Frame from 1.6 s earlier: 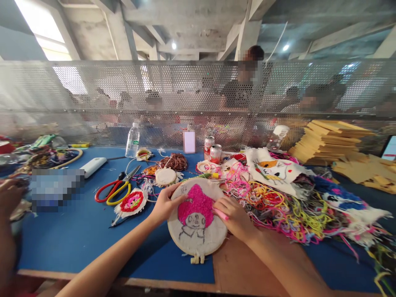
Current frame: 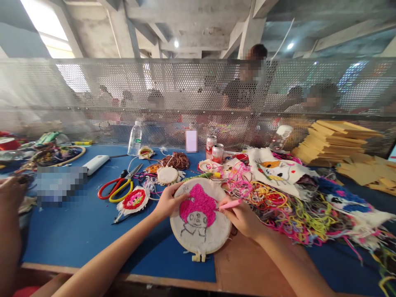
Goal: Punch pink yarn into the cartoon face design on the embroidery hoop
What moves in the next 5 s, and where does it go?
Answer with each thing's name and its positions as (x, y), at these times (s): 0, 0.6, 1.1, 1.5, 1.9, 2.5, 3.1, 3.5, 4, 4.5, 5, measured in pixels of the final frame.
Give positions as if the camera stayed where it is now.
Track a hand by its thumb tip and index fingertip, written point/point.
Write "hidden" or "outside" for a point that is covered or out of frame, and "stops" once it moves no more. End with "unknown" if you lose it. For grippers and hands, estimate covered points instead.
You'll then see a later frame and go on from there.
pink punch needle: (230, 205) (226, 200) (236, 198) (232, 203) (224, 211) (226, 198) (232, 195) (230, 198) (224, 208) (226, 202) (233, 198)
right hand: (222, 208)/(220, 212) (222, 206)/(219, 206) (228, 204)/(225, 206) (226, 208)/(223, 209) (222, 211)/(218, 213) (222, 204)/(222, 205) (226, 202)/(224, 200) (226, 203)/(223, 202) (218, 208)/(217, 211) (220, 206)/(218, 206) (227, 203)/(222, 203)

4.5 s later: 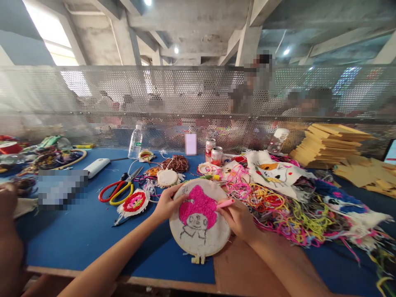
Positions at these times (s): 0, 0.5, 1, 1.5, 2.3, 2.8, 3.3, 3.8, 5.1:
pink punch needle: (225, 204) (232, 200) (226, 202) (222, 213) (233, 199) (233, 200) (224, 206) (218, 212) (223, 207)
right hand: (219, 208)/(217, 208) (225, 205)/(221, 205) (221, 206)/(219, 207) (218, 209)/(215, 211) (225, 204)/(221, 203) (226, 204)/(222, 203) (219, 207)/(216, 207) (217, 207)/(212, 209) (218, 210)/(216, 211)

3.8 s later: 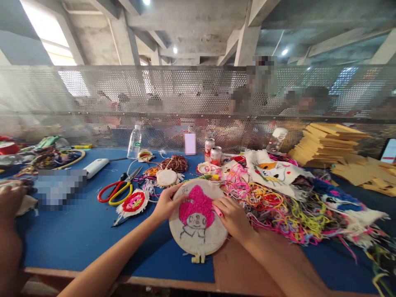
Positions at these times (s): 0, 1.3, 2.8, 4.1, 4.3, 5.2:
pink punch needle: (218, 211) (223, 206) (227, 205) (226, 204) (221, 211) (233, 200)
right hand: (216, 206)/(211, 208) (218, 210)/(216, 210) (221, 209)/(216, 208) (220, 207)/(215, 208) (215, 210)/(214, 212) (224, 205)/(223, 206)

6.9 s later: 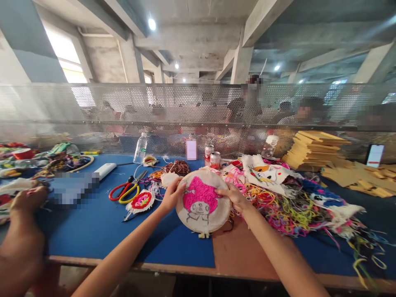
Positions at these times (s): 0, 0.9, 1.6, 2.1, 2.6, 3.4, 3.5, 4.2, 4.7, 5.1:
embroidery hoop with cartoon face: (203, 201) (200, 205) (197, 201) (196, 201) (198, 200) (196, 201) (196, 201) (193, 197) (194, 196) (195, 195)
pink yarn strand: hidden (228, 180) (218, 192) (219, 190) (230, 184) (218, 195) (224, 190) (216, 190) (213, 185) (205, 185)
left hand: (186, 184)/(188, 181) (163, 183)/(180, 187) (149, 183)/(165, 185) (175, 183)/(181, 183) (181, 185)/(182, 181) (179, 184)/(178, 180) (171, 184)/(170, 179) (87, 163)/(104, 165) (178, 180)/(180, 177) (177, 182)/(178, 177)
right hand: (216, 192)/(213, 186) (223, 190)/(222, 187) (219, 195)/(219, 198) (222, 191)/(221, 194) (236, 184)/(233, 186) (220, 198)/(220, 200) (227, 193)/(227, 194) (222, 194)/(223, 197) (218, 193)/(211, 190) (198, 197)/(198, 199)

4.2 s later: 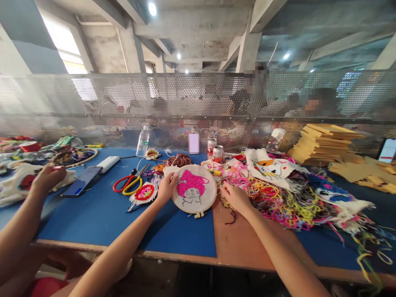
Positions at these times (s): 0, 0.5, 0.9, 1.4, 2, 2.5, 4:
pink yarn strand: (218, 183) (214, 179) (207, 179) (223, 174) (203, 177) (211, 178) (202, 177)
left hand: (87, 155)/(104, 157) (179, 173)/(181, 170) stops
right hand: (224, 187)/(224, 191) (220, 186)/(212, 183) (200, 190)/(199, 191) (229, 177)/(229, 179) (193, 192)/(191, 195) (214, 182)/(212, 186) (196, 187)/(195, 188)

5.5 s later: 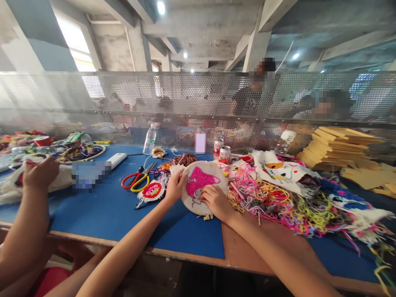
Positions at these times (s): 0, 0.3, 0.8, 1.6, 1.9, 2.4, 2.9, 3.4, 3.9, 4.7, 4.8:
embroidery hoop with cartoon face: (204, 189) (204, 189) (206, 201) (210, 207) stops
pink punch needle: hidden hidden (236, 189) (236, 189) (235, 186) (262, 168) (235, 178) (224, 187) (221, 193) (215, 206) (216, 204)
pink yarn strand: (213, 179) (214, 179) (241, 173) (243, 172) (242, 173) (246, 173) (240, 172) (241, 175) (242, 176) stops
thin white threader stick: (259, 218) (259, 218) (259, 218) (259, 218) (259, 218) (259, 218) (259, 218) (259, 218) (259, 218) (215, 188) (220, 190)
left hand: (187, 175)/(187, 171) (187, 174)/(188, 172) (190, 184)/(189, 188) (198, 181)/(196, 180) (197, 184)/(195, 178) (195, 182)/(195, 179) (195, 183)/(200, 179) (195, 184)/(201, 183) (197, 181)/(202, 180) (208, 187)/(215, 178) (206, 183)/(212, 174)
right hand: (202, 198)/(201, 199) (205, 197)/(199, 195) (246, 175)/(243, 178) (249, 176)/(242, 172) (234, 186)/(240, 192) (260, 167)/(256, 172) (245, 178)/(243, 179) (227, 189)/(222, 188) unknown

